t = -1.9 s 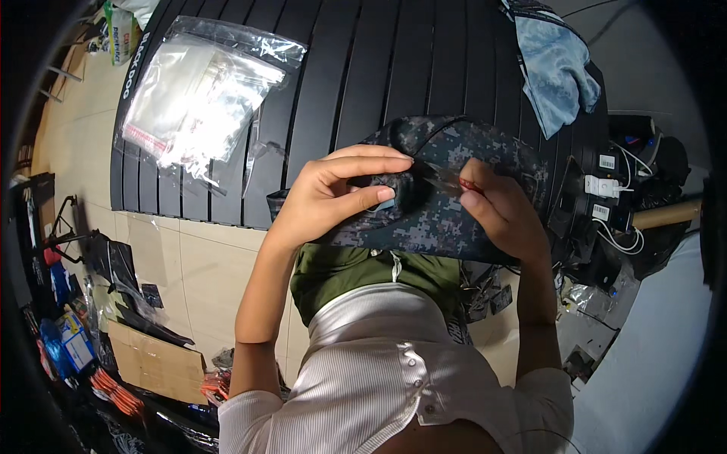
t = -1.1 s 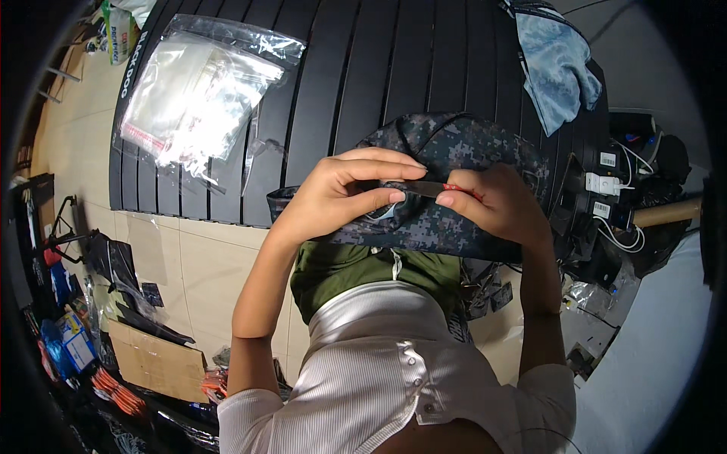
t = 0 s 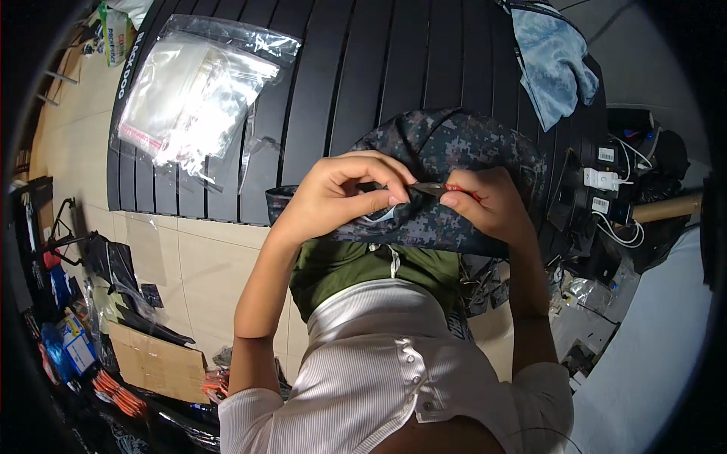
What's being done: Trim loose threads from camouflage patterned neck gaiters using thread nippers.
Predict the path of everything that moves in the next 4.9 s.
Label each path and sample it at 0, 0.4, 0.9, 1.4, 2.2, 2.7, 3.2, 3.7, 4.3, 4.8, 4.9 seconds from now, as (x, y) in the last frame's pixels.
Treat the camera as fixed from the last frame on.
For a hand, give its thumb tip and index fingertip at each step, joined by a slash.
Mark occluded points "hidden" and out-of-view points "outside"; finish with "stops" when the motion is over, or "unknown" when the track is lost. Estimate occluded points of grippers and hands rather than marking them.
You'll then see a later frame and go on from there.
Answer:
dark camouflage neck gaiter: (427, 202) (427, 202) (429, 202) (428, 201) (426, 204) (425, 204) (428, 197) (439, 188) (446, 180) (442, 195) (440, 195)
red-handled thread nippers: (448, 188) (444, 189) (452, 185) (440, 195) (426, 197) (421, 199) (487, 192) (570, 173) (554, 157) (568, 180) (569, 183)
left hand: (394, 204)/(400, 196) (392, 211)/(406, 196) (390, 213)/(409, 192) (390, 209)/(409, 184) (387, 209)/(417, 188) (384, 206)/(418, 184) (368, 208)/(394, 165) (137, 173)/(126, 163) (422, 125)/(430, 118) (521, 132)/(526, 144) (524, 155)/(525, 160)
right hand: (442, 198)/(454, 198) (438, 199)/(452, 201) (451, 194)/(463, 196) (445, 205)/(453, 210) (428, 201)/(442, 215) (424, 207)/(438, 217) (499, 191)/(487, 203) (561, 165)/(557, 176) (531, 158)/(538, 162) (521, 192)/(553, 194) (524, 202)/(554, 200)

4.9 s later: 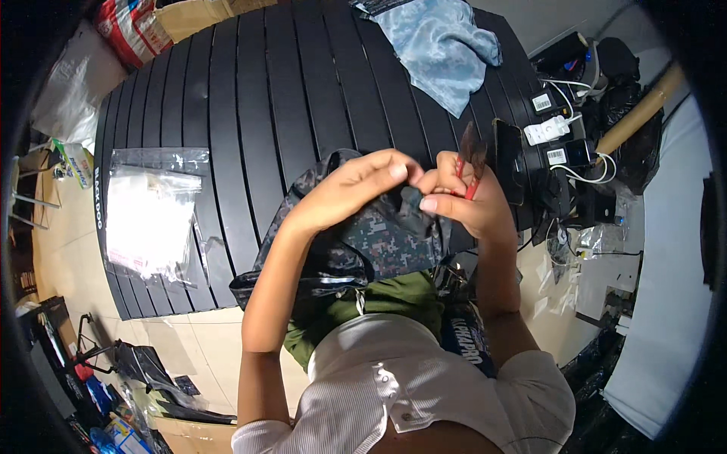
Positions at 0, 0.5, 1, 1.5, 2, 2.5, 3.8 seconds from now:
dark camouflage neck gaiter: (363, 233) (356, 245) (357, 237) (357, 239) (357, 240) (357, 250) (350, 253)
red-handled thread nippers: (469, 168) (468, 184) (470, 183) (439, 201) (457, 188) (448, 167) (429, 227)
left hand: (403, 168)/(418, 167) (393, 214)/(395, 214) (373, 188)/(379, 180) (372, 192)/(377, 184) (370, 194)/(373, 191) (371, 191)/(355, 169) (360, 216)/(353, 187)
right hand: (426, 211)/(460, 193) (424, 220)/(457, 206) (423, 184)/(452, 192) (393, 192)/(426, 197) (388, 187)/(432, 192) (390, 187)/(431, 182) (414, 249)/(434, 237)

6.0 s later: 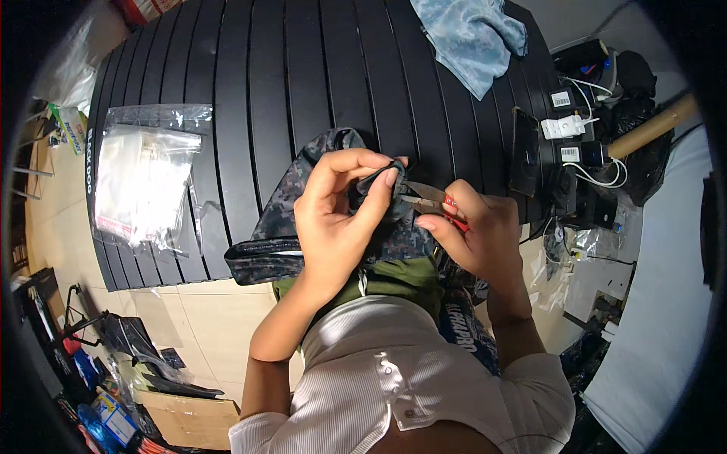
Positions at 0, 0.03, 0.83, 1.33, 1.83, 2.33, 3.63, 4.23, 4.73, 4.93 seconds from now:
dark camouflage neck gaiter: (307, 210) (307, 210) (303, 210) (300, 211) (345, 240) (359, 244) (356, 246) (360, 246) stops
red-handled thread nippers: (441, 204) (440, 204) (463, 213) (451, 207) (455, 207) (479, 215) (441, 220) (450, 217) stops
left hand: (390, 180)/(379, 158) (391, 181)/(379, 158) (397, 183)/(353, 130) (408, 188)/(377, 127) (409, 201)/(404, 174) (413, 196)/(413, 166) (406, 214)/(409, 205) (411, 213)/(416, 202) (412, 221)/(416, 211) (412, 223)/(421, 210)
right hand: (418, 220)/(454, 214) (418, 220)/(454, 214) (431, 236)/(467, 216) (423, 220)/(464, 213) (435, 233)/(476, 215) (420, 207)/(457, 205) (419, 252)/(455, 226) (420, 246)/(460, 225) (436, 246)/(468, 227) (435, 247)/(468, 230)

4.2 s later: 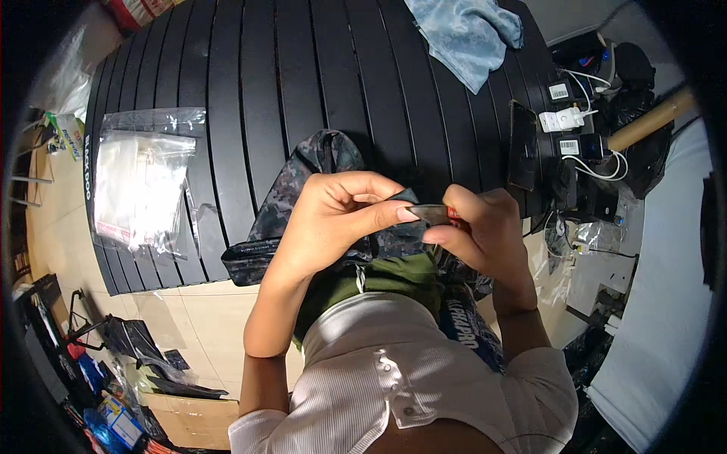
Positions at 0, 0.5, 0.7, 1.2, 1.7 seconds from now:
left hand: (403, 211)/(408, 200) (404, 219)/(408, 209) (404, 222)/(412, 208) (404, 224)/(409, 215) (402, 226)/(409, 217)
right hand: (413, 245)/(455, 222) (430, 244)/(463, 224) (428, 246)/(463, 226) (427, 254)/(470, 229) (419, 259)/(469, 226)

